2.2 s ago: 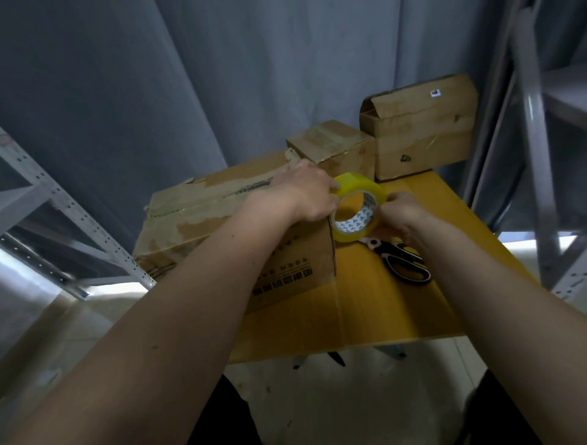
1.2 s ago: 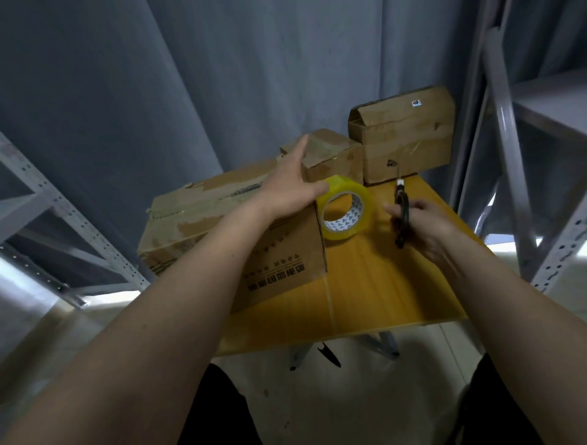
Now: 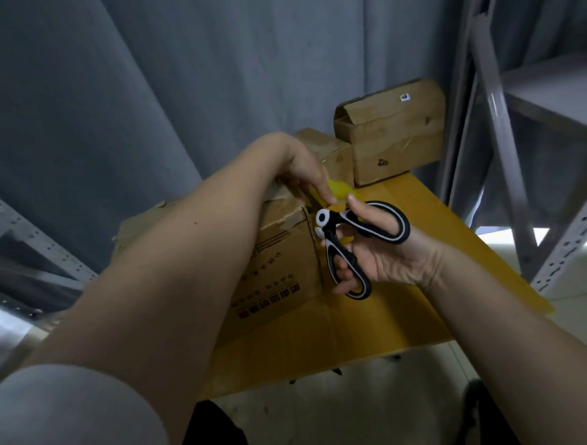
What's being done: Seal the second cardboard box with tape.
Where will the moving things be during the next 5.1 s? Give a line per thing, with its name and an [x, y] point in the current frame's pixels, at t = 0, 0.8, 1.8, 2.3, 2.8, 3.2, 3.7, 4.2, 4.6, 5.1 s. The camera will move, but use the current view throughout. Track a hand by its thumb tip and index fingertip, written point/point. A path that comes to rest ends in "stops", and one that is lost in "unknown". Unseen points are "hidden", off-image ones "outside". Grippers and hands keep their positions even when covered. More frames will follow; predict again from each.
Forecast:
yellow tape roll: [336, 198] [349, 155] [333, 112] [333, 83] [435, 156] [441, 172] [451, 179] [433, 203] stops
black and white scissors: [347, 234] [349, 221] [371, 251] stops
left hand: [332, 203]/[329, 202] [341, 176]/[335, 156] [329, 128]/[321, 120] [333, 107]/[324, 99] [413, 207]/[409, 179] [409, 215]/[413, 211] [400, 216]/[400, 213] [398, 226]/[366, 211] [375, 204]/[384, 200] [202, 156]/[174, 140]
right hand: [342, 199]/[327, 248] [334, 206]/[327, 234] [302, 174]/[304, 165] [341, 147]/[335, 174] [414, 176]/[410, 174] [425, 184]/[427, 177] [445, 185]/[458, 188] [449, 199]/[452, 200] [449, 207]/[481, 172] [266, 185]/[271, 188]

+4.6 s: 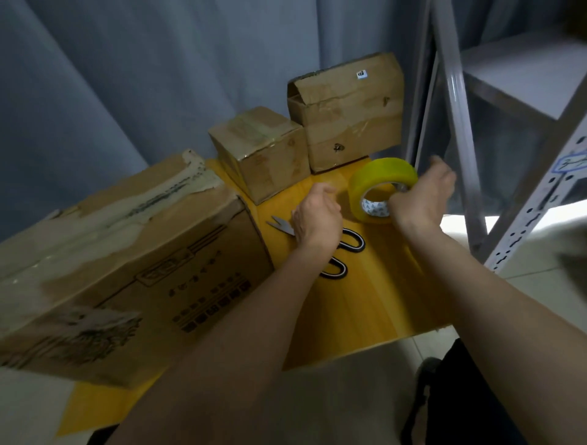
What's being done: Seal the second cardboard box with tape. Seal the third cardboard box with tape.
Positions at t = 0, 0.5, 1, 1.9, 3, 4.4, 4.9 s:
large printed cardboard box: [128, 275] [132, 286] [57, 244] [96, 229] [147, 211] [162, 166] [162, 166]
cardboard box with small white sticker: [347, 112] [347, 112] [347, 112] [347, 112] [347, 112] [351, 99] [328, 19]
left hand: [323, 195]/[334, 190] [58, 147]/[25, 123] outside outside [104, 246]/[76, 208] [324, 79]/[321, 83] [244, 18]/[252, 22]
right hand: [400, 198]/[434, 160] [186, 178]/[198, 179] [212, 201]/[187, 191] [262, 138]/[220, 193] [206, 193]/[239, 156] [342, 125]/[344, 118] [369, 57]/[448, 52]

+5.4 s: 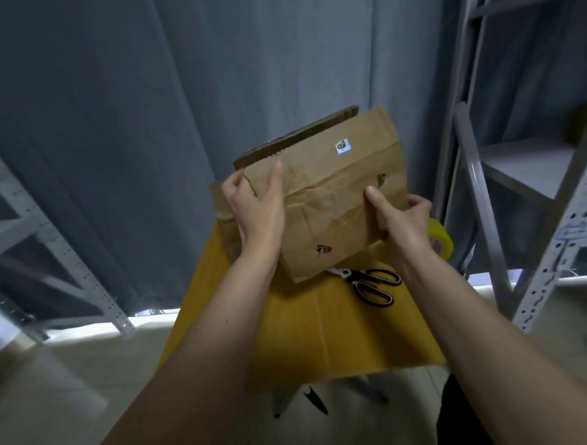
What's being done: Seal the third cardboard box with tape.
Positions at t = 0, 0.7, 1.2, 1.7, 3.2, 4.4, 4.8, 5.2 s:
cardboard box with small white sticker: [326, 195] [274, 286] [276, 278] [280, 278] [274, 294] [270, 299] stops
left hand: [278, 160]/[270, 171] [224, 255]/[201, 258] [307, 251]/[271, 207] [325, 268]/[299, 222] [272, 262]/[277, 241] [280, 292]/[276, 285] [285, 286]/[280, 277] [282, 278]/[278, 273]
right hand: [366, 188]/[404, 194] [318, 260]/[331, 269] [338, 260]/[339, 264] [428, 256]/[462, 259] [313, 238]/[310, 242] [276, 287]/[278, 276] [284, 275]/[287, 282] [287, 277]/[289, 284]

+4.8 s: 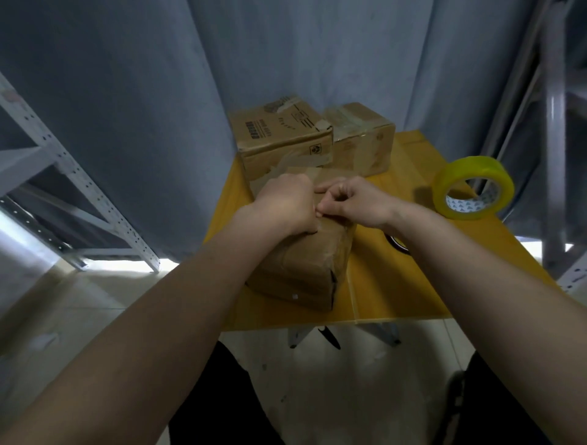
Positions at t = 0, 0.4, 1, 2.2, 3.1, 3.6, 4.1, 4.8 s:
yellow tape roll: [472, 188] [472, 188] [472, 188] [472, 186] [477, 152] [489, 130] [372, 119] [351, 147]
left hand: [316, 224]/[311, 215] [314, 215]/[310, 210] [319, 224]/[309, 196] [429, 206]/[385, 160] [443, 203]/[450, 188] [451, 168]/[453, 166] [318, 144]/[320, 142] [274, 179]/[273, 178]
right hand: [316, 212]/[320, 220] [319, 215]/[322, 222] [318, 215]/[316, 220] [482, 188]/[507, 182] [493, 150]/[494, 139] [495, 134]/[503, 125] [375, 125]/[378, 114] [366, 145]/[368, 138]

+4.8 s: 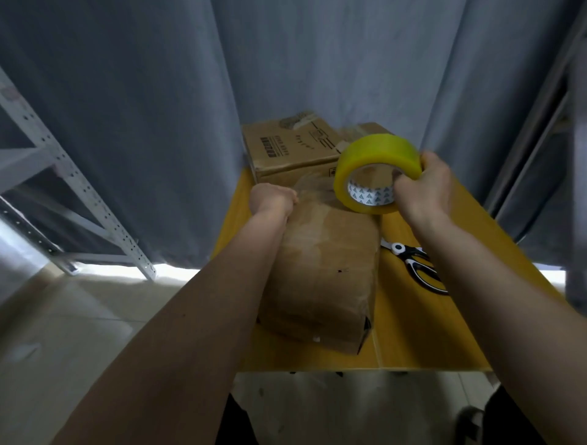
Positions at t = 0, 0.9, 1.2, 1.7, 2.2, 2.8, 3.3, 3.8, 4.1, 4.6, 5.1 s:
yellow tape roll: [378, 174] [374, 175] [377, 174] [375, 178] [366, 178] [368, 178] [371, 178] [394, 178] [423, 193] [423, 228] [403, 145]
cardboard box with small white sticker: [323, 264] [321, 269] [322, 266] [327, 269] [326, 272] [327, 273] [330, 273] [336, 272] [342, 274] [342, 271] [361, 262]
left hand: [292, 202]/[292, 202] [298, 209]/[295, 226] [308, 181]/[308, 170] [351, 216]/[298, 187] [343, 219]/[332, 207] [338, 220]/[316, 198] [346, 220]/[327, 205] [394, 246]/[328, 196] [393, 246]/[344, 194] [388, 239]/[342, 194] [358, 186]/[339, 196]
right hand: [396, 174]/[398, 167] [391, 176]/[395, 162] [385, 186]/[399, 177] [389, 185]/[399, 185] [386, 176]/[397, 177] [385, 176]/[395, 176] [382, 180]/[391, 180] [404, 178]/[407, 181] [425, 198]/[433, 191] [412, 236]/[412, 241] [390, 170]/[402, 170]

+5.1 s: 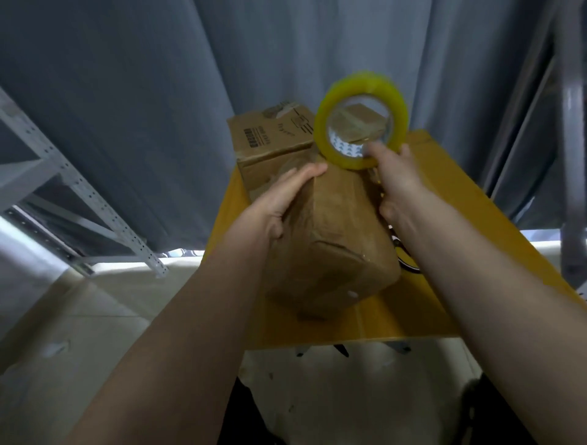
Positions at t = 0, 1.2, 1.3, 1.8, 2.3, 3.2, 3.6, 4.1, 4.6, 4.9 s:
yellow tape roll: [360, 121] [318, 135] [320, 134] [333, 134] [326, 134] [363, 134] [371, 136] [364, 151] [370, 166] [372, 173]
cardboard box with small white sticker: [332, 239] [319, 240] [321, 240] [320, 240] [317, 240] [319, 241] [318, 243] [302, 243] [311, 243] [312, 244]
left hand: [329, 166]/[318, 179] [300, 191]/[286, 160] [301, 191]/[285, 160] [296, 190]/[285, 159] [316, 182]/[288, 157] [321, 186]/[286, 159] [322, 188]/[287, 161] [324, 188]/[284, 168] [340, 194]/[309, 156] [343, 192]/[309, 157]
right hand: [360, 148]/[373, 147] [331, 150]/[335, 150] [334, 149]/[335, 151] [334, 150]/[344, 155] [339, 145]/[342, 146] [365, 147]/[378, 143] [381, 143]/[376, 138] [339, 172]/[339, 180] [353, 184]/[349, 184] [353, 192]/[349, 194]

